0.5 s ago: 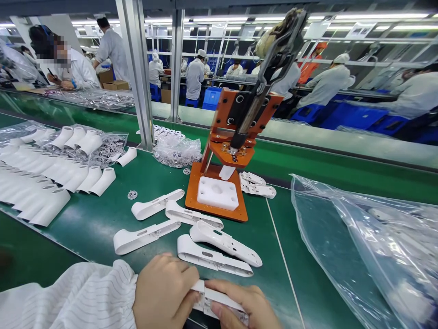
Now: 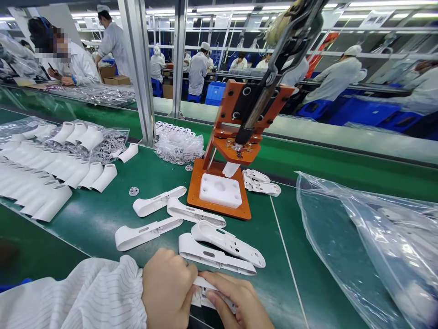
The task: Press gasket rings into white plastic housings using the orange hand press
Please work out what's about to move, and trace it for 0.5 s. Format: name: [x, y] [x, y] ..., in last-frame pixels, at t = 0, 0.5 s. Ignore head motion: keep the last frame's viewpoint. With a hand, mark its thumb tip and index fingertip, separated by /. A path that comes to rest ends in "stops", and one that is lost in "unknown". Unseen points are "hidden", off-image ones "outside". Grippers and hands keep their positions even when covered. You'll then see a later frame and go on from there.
white plastic housing: [205, 293] [197, 270]
left hand: [192, 287]/[187, 287] [177, 260]/[189, 258]

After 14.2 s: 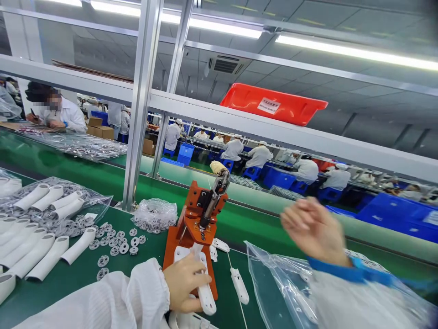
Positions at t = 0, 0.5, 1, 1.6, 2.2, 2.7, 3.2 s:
white plastic housing: [204, 288] [196, 287] [201, 290] [202, 271] [199, 278] [206, 278] [243, 225]
hand press lever with taped handle: [220, 172] [219, 172] [235, 190] [222, 221] [225, 168] [221, 169] [221, 169]
left hand: [205, 299]/[210, 281] [209, 321]/[206, 285] [216, 312]/[209, 279] [207, 281]/[203, 279] [205, 280]/[207, 277] [213, 300]/[215, 298] [138, 233]/[138, 231]
right hand: [312, 199]/[299, 223] [228, 176]/[220, 178] [229, 184]/[229, 184] [207, 216]/[212, 215] [222, 150]/[219, 161] unknown

